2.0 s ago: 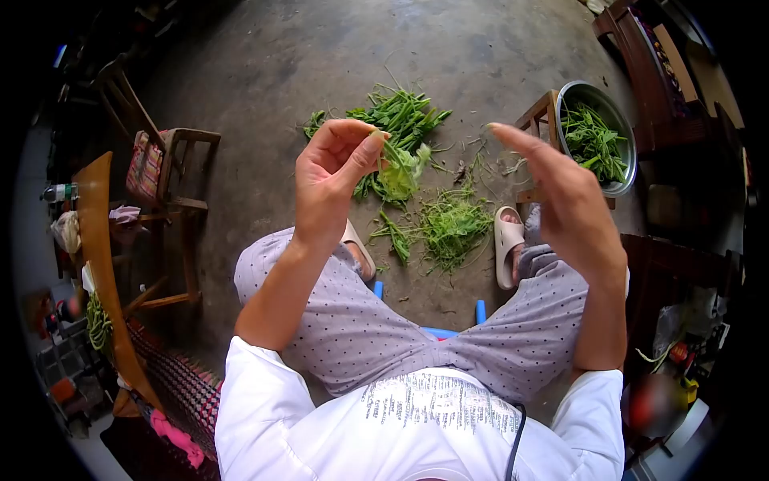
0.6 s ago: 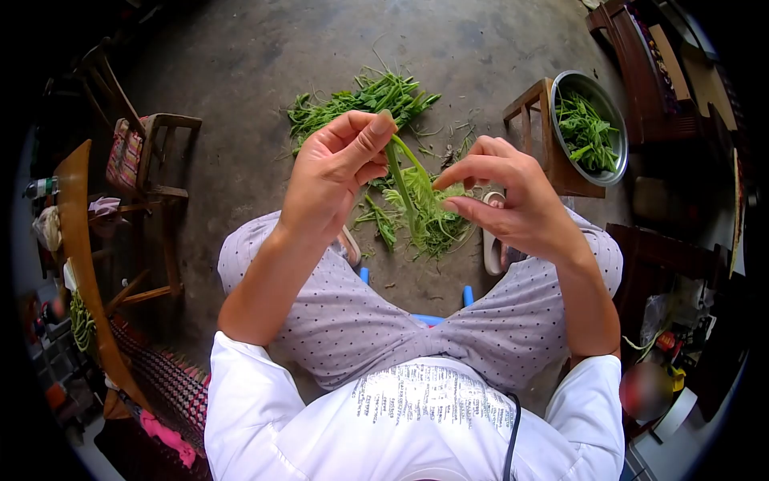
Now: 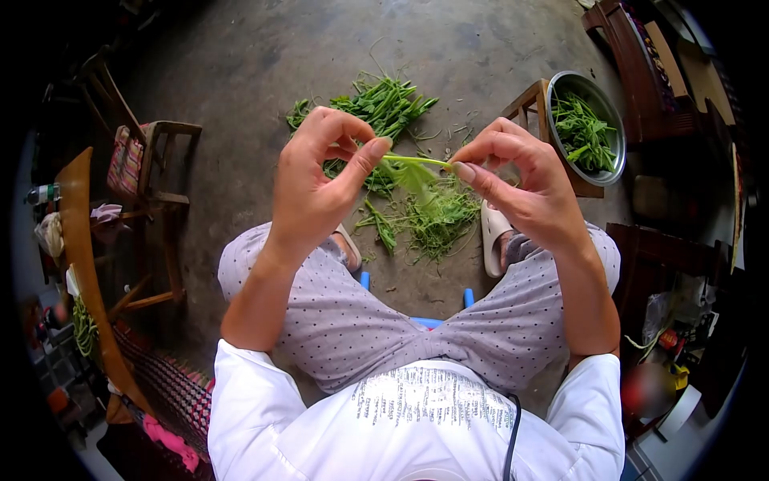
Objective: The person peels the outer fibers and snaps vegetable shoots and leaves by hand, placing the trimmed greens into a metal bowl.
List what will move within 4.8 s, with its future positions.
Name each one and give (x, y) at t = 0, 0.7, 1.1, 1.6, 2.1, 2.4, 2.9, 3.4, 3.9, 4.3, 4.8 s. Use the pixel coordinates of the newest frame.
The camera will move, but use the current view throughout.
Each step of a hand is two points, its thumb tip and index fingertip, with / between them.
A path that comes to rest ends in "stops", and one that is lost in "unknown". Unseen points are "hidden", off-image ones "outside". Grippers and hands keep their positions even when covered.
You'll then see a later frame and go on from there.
leafy green vegetable shoot: (417, 171) (427, 191) (436, 177) (431, 169) (390, 152) (362, 140) (403, 172) (450, 168) (427, 194) (393, 162) (415, 160)
short green stem piece: hidden hidden hidden hidden hidden hidden hidden (476, 136) (475, 137) (585, 114) hidden
left hand: (383, 145)/(377, 138) (416, 178)/(426, 167) (423, 177)/(428, 163) (420, 167)/(423, 154) (353, 117)/(364, 108) (321, 102)/(334, 94) (371, 117)/(390, 107) (437, 167)/(458, 164) (428, 162)/(435, 170) (393, 114)/(414, 111) (405, 102)/(431, 103)
right hand: (459, 175)/(455, 164) (455, 182)/(453, 180) (458, 170)/(441, 168) (440, 168)/(439, 169) (435, 210)/(444, 209) (445, 255)/(445, 245) (446, 184)/(445, 171) (465, 137)/(469, 142) (475, 129)/(483, 137) (595, 104)/(589, 101) (614, 141)/(603, 121)

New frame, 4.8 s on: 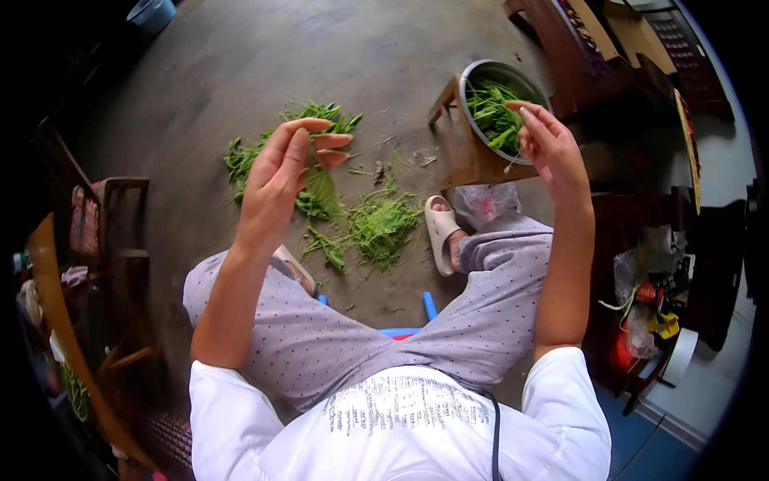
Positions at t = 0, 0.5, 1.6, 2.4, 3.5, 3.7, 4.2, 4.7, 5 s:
leafy green vegetable shoot: (320, 180) (343, 193) (372, 181) (349, 174) (346, 170) (339, 161) (349, 138) stops
left hand: (300, 130)/(328, 124) (311, 150)/(341, 143) (310, 168)/(309, 136) (345, 184)/(340, 147) (278, 143)/(302, 135) (283, 145)/(309, 134) (313, 164)/(326, 138) (323, 171)/(332, 145) (315, 167)/(331, 141)
right hand: (524, 116)/(511, 100) (408, 174)/(397, 151) (373, 162)/(384, 143) (354, 172)/(357, 160) (425, 106)/(418, 105) (366, 170)/(360, 155) (342, 168)/(340, 157) (345, 173)/(353, 172) (342, 168)/(347, 167)

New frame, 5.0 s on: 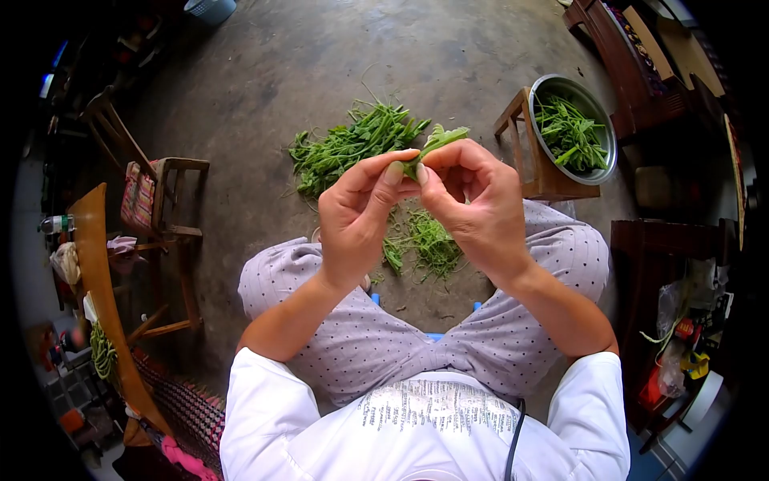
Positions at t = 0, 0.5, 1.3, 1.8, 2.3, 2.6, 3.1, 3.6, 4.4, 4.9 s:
leafy green vegetable shoot: (433, 147) (433, 146) (423, 151) (408, 146) (341, 147) (401, 196) (412, 198) (415, 202) (424, 198) (406, 192)
left hand: (395, 172)/(410, 149) (396, 172)/(411, 149) (396, 165)/(403, 156) (354, 147)/(368, 136) (277, 143)/(294, 128) (337, 162)/(356, 153) (387, 182)/(400, 170) (391, 175)/(399, 171) (394, 180)/(402, 175) (353, 152)/(369, 148)
right hand: (420, 176)/(424, 175) (420, 173)/(419, 173) (425, 167)/(424, 165) (437, 168)/(436, 165) (504, 165)/(502, 164) (469, 179)/(457, 162) (424, 194)/(425, 181) (431, 197)/(426, 175) (422, 191)/(429, 187) (465, 155)/(452, 148)

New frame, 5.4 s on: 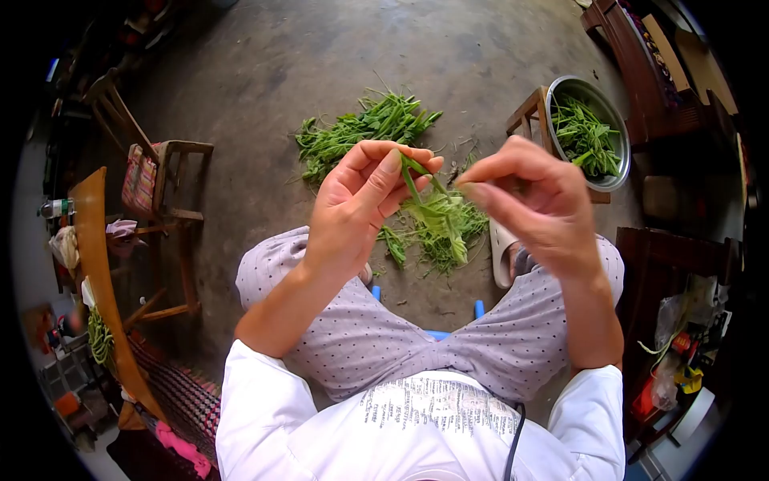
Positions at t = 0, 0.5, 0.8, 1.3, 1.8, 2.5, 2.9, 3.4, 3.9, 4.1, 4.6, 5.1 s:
leafy green vegetable shoot: (433, 202) (426, 197) (419, 193) (422, 191) (392, 168) (419, 203) (401, 199) (401, 197) (416, 193) (413, 188) (422, 170) (421, 164)
left hand: (388, 153)/(406, 150) (396, 165)/(409, 154) (399, 165)/(410, 158) (374, 147)/(392, 142) (318, 130)/(340, 126) (369, 153)/(389, 145) (345, 149)/(365, 140) (345, 151)/(368, 137) (362, 154)/(377, 133) (362, 153)/(372, 129) (409, 189)/(418, 171) (411, 184)/(417, 167)
right hand: (471, 195)/(465, 181) (440, 175)/(433, 157) (429, 185)/(435, 172) (433, 163)/(434, 155) (513, 155)/(508, 160) (453, 193)/(450, 185) (548, 152)/(538, 149) (434, 212)/(436, 201) (449, 192)/(437, 198) (452, 202)/(438, 198) (456, 197)/(456, 180) (456, 186)/(460, 175)

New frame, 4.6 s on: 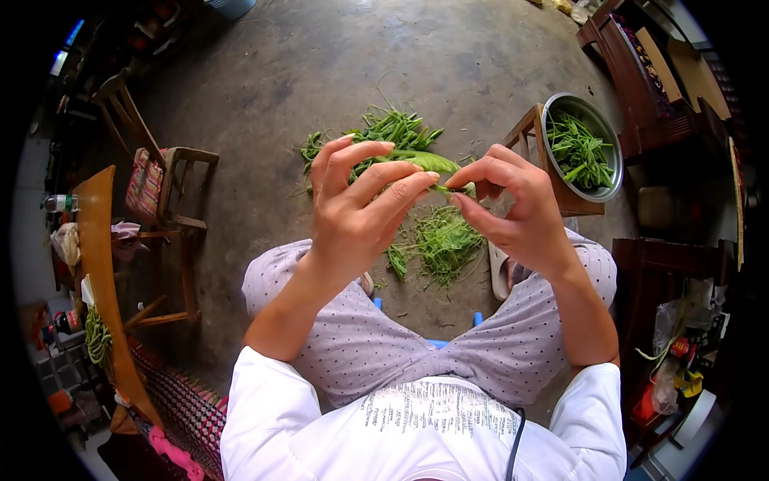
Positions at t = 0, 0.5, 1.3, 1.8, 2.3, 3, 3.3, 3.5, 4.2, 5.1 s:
leafy green vegetable shoot: (430, 176) (429, 170) (420, 181) (379, 163) (355, 159) (420, 196) (428, 200) (430, 204) (352, 167) (363, 159)
left hand: (418, 193)/(427, 176) (419, 189)/(426, 173) (399, 165)/(412, 155) (328, 134)/(344, 121) (388, 184)/(384, 169) (419, 205)/(429, 187) (422, 206)/(425, 188) (423, 199)/(423, 185) (335, 145)/(350, 126) (348, 130)/(356, 119)
right hand: (460, 200)/(460, 184) (460, 189)/(464, 180) (429, 182)/(435, 175) (425, 199)/(430, 194) (453, 190)/(463, 187) (437, 201)/(437, 177) (446, 202)/(456, 191) (444, 200)/(455, 195) (535, 215)/(523, 212) (453, 276)/(444, 268)

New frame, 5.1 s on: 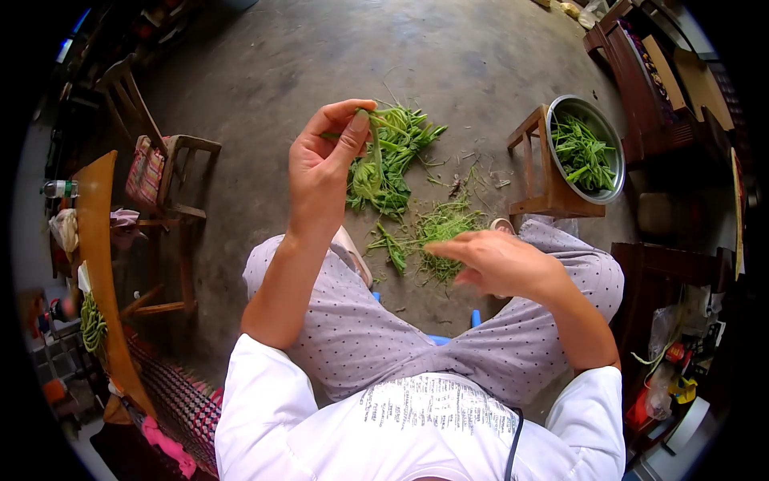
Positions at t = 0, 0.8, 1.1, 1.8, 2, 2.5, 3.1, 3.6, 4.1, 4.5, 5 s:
leafy green vegetable shoot: (376, 147) (414, 143) (456, 172) (504, 200) (517, 208) (505, 203) (494, 196) (493, 194) (485, 186) (480, 169) (468, 181)
tender green shoot tip: hidden (439, 153) (480, 184) hidden hidden hidden hidden hidden hidden hidden hidden
left hand: (362, 117)/(371, 107) (386, 118)/(388, 108) (452, 153)/(449, 140) (506, 200)/(500, 165) (503, 206)/(498, 173) (488, 201)/(484, 186) (482, 200)/(476, 178) (481, 198)/(476, 173) (478, 195)/(480, 167) (438, 152)/(457, 152) (442, 161)/(457, 159)
right hand: (457, 269)/(449, 261) (457, 242)/(468, 230) (487, 198)/(492, 183) (542, 197)/(538, 185) (522, 205)/(516, 194) (515, 193)/(507, 187) (504, 187)/(497, 188) (500, 187)/(492, 178) (492, 183)/(492, 186) (500, 192)/(497, 182) (480, 191)/(478, 171)

